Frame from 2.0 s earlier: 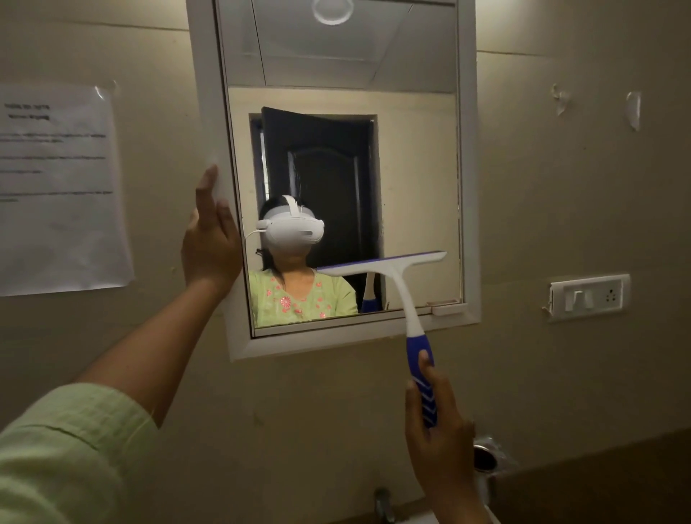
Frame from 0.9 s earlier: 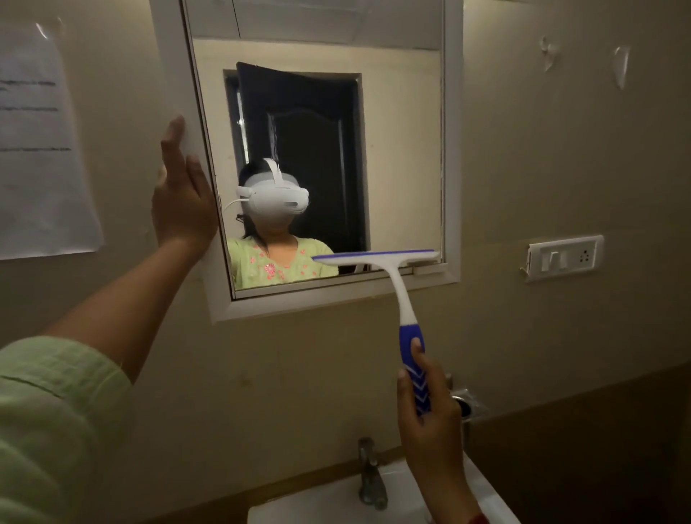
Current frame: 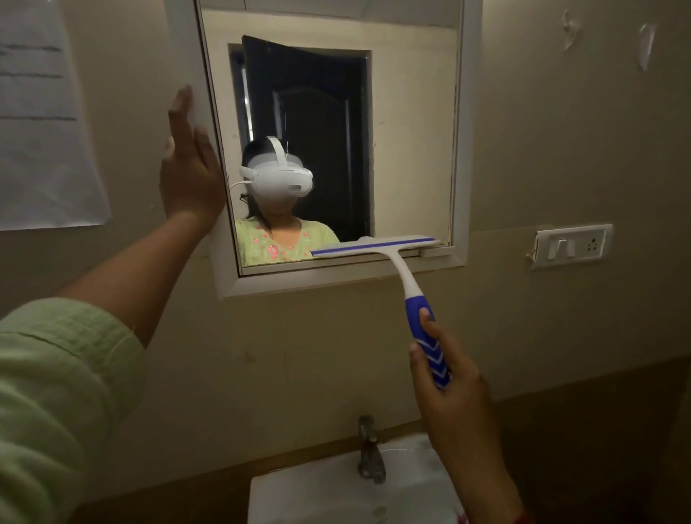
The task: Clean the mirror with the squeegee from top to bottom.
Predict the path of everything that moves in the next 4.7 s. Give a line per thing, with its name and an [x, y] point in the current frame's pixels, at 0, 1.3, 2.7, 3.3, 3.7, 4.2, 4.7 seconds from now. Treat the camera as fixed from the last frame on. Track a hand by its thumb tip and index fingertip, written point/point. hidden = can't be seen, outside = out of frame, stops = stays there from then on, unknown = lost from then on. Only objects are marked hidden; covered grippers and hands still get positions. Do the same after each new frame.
blue and white squeegee: [413, 294] outside outside [289, 2] [292, 57] [296, 122] [307, 189]
right hand: [409, 353]/[419, 315] outside [279, 30]/outside [278, 92]/[300, 19] [280, 136]/[305, 70] [284, 197]/[313, 138] [295, 261]/[313, 205]

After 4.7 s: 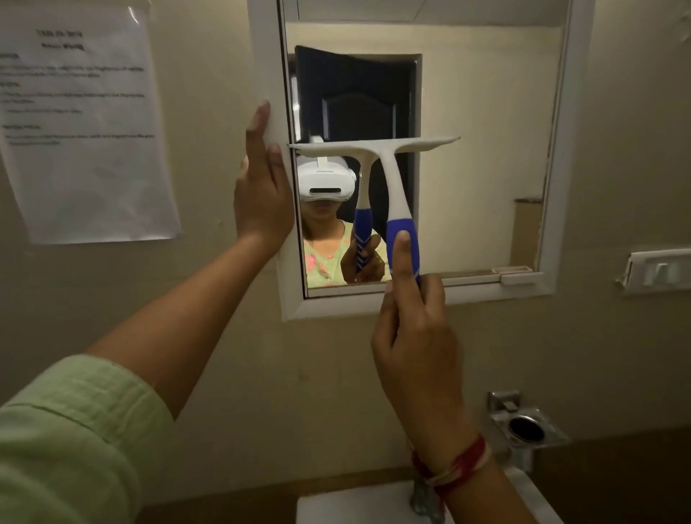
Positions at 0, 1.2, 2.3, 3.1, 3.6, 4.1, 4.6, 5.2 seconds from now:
blue and white squeegee: [399, 215] [401, 325] [407, 360] [436, 306] [492, 108] outside outside outside
left hand: [270, 147]/[258, 113] [270, 147]/[254, 115] [275, 140]/[262, 103] stops
right hand: [380, 295]/[405, 233] [386, 403]/[407, 343] [385, 450]/[416, 380] [424, 387]/[454, 327] [481, 191]/[509, 129] [478, 26]/outside outside [476, 17]/outside

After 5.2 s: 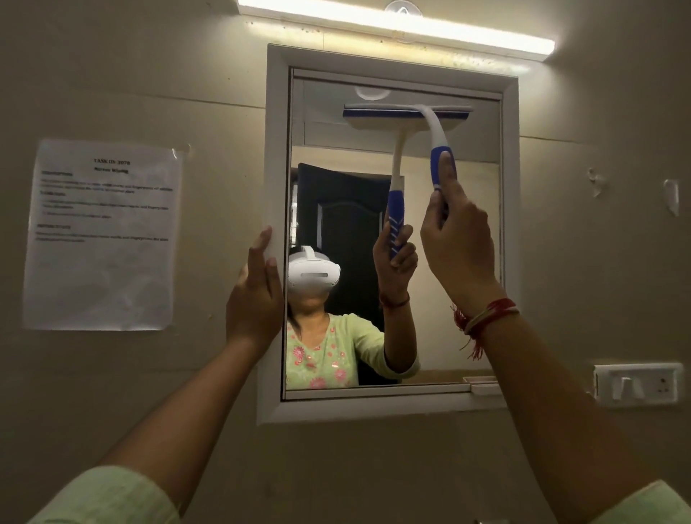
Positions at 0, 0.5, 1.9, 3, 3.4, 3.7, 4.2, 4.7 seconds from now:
blue and white squeegee: [439, 146] [439, 206] [440, 439] [492, 329] [498, 177] [492, 134] [483, 142] [487, 175]
right hand: [428, 190]/[453, 145] [420, 259]/[452, 213] [419, 512]/[449, 462] [483, 398]/[499, 355] [492, 219]/[505, 196] [484, 177]/[498, 158] [477, 183]/[489, 160] [478, 219]/[491, 193]

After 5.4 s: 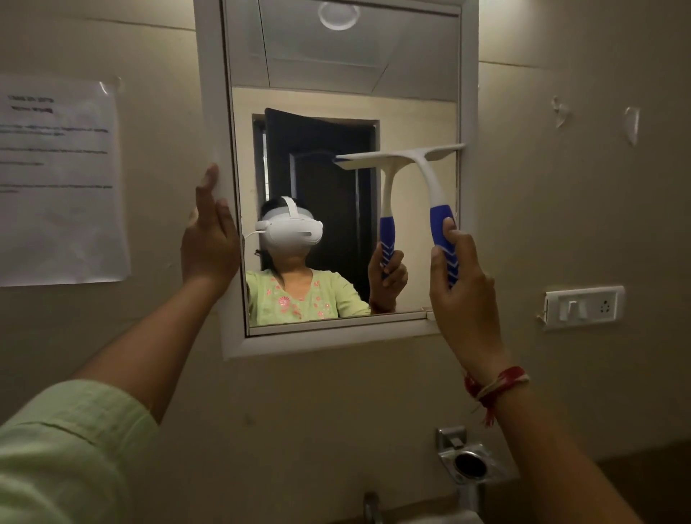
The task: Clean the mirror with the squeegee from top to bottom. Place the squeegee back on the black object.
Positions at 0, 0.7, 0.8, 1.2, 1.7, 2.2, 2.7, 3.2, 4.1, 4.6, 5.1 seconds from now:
blue and white squeegee: [438, 202] [438, 305] [438, 317] [433, 357] [436, 384] [446, 372] [388, 443] outside outside outside outside
left hand: [222, 200]/[213, 168] [220, 198]/[210, 165] [218, 197]/[210, 165] [219, 197]/[210, 166] [217, 197]/[208, 166] [219, 197]/[208, 164] [136, 386]/[121, 355] outside outside outside outside
right hand: [434, 251]/[443, 223] [433, 360]/[443, 324] [432, 375]/[441, 339] [425, 417]/[432, 382] [425, 447]/[435, 407] [443, 443]/[462, 400] outside/[414, 471] outside outside outside outside

